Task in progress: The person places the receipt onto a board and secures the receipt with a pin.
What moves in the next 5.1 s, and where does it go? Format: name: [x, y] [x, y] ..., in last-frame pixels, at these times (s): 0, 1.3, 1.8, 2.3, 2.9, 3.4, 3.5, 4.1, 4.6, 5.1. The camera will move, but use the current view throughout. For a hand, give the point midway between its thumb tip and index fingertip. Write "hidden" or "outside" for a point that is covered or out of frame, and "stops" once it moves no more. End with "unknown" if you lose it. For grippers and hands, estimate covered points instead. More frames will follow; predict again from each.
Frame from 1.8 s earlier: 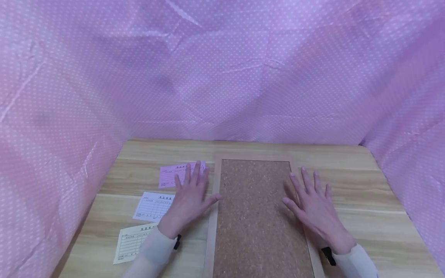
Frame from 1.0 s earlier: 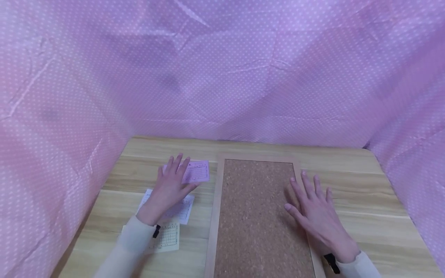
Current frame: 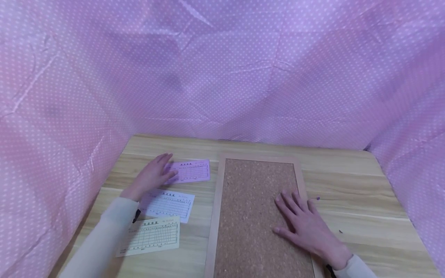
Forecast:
pink paper receipt: [187, 171] [184, 170] [183, 164] [189, 163] [206, 165] [225, 172] [228, 173] [242, 182] [249, 184] [251, 184]
left hand: [170, 163] [168, 170] [167, 169] [172, 168] [189, 171] [206, 177] [209, 179] [223, 185] [230, 187] [234, 186]
right hand: [275, 215] [275, 217] [274, 217] [275, 217] [279, 210] [281, 202] [280, 200] [277, 189] [277, 185] [276, 184]

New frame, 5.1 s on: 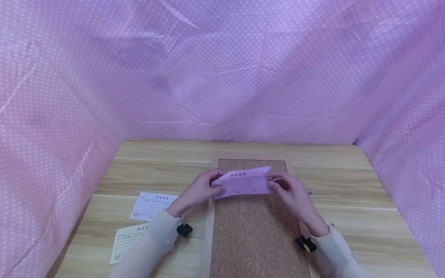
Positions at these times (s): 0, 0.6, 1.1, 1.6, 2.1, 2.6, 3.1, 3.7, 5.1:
pink paper receipt: [242, 182] [248, 177] [252, 174] [252, 172] [253, 170] [253, 169] [252, 166] [252, 168] [250, 172]
left hand: [226, 185] [226, 173] [228, 172] [230, 170] [231, 168] [230, 167] [230, 163] [230, 164] [229, 168]
right hand: [267, 181] [274, 177] [276, 175] [277, 172] [277, 170] [276, 168] [275, 165] [274, 167] [270, 170]

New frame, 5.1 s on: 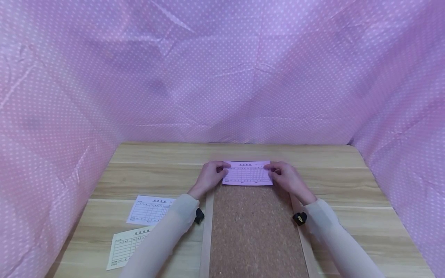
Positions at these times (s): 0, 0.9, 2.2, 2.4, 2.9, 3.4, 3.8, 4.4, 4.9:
right hand: [268, 171] [266, 172] [266, 172] [266, 172] [265, 174] [267, 175] [275, 176] [298, 176] [313, 181]

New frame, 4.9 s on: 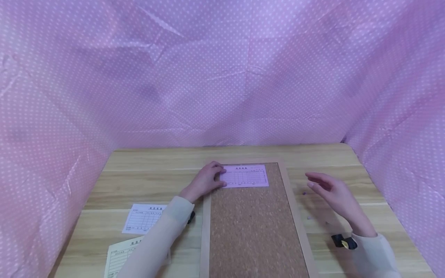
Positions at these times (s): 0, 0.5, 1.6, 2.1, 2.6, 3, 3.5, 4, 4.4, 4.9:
blue push pin: [304, 193] [304, 193] [304, 193] [304, 193] [304, 194] [303, 193] [301, 189] [293, 184] [286, 179] [278, 175]
right hand: [308, 181] [312, 184] [305, 193] [305, 195] [304, 195] [304, 195] [303, 191] [295, 185] [287, 181] [279, 175]

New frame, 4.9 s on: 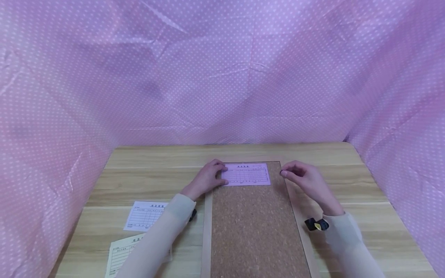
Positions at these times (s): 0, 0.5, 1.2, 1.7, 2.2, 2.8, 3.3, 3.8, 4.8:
blue push pin: [281, 173] [270, 168] [257, 165] [252, 164] [248, 164] [245, 164] stops
right hand: [281, 173] [270, 169] [257, 166] [251, 164] [247, 164] [245, 164] stops

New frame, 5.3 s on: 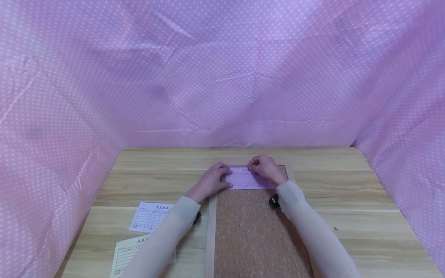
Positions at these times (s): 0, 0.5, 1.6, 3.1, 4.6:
right hand: [248, 169] [249, 169] [248, 169] [249, 170] [267, 187]

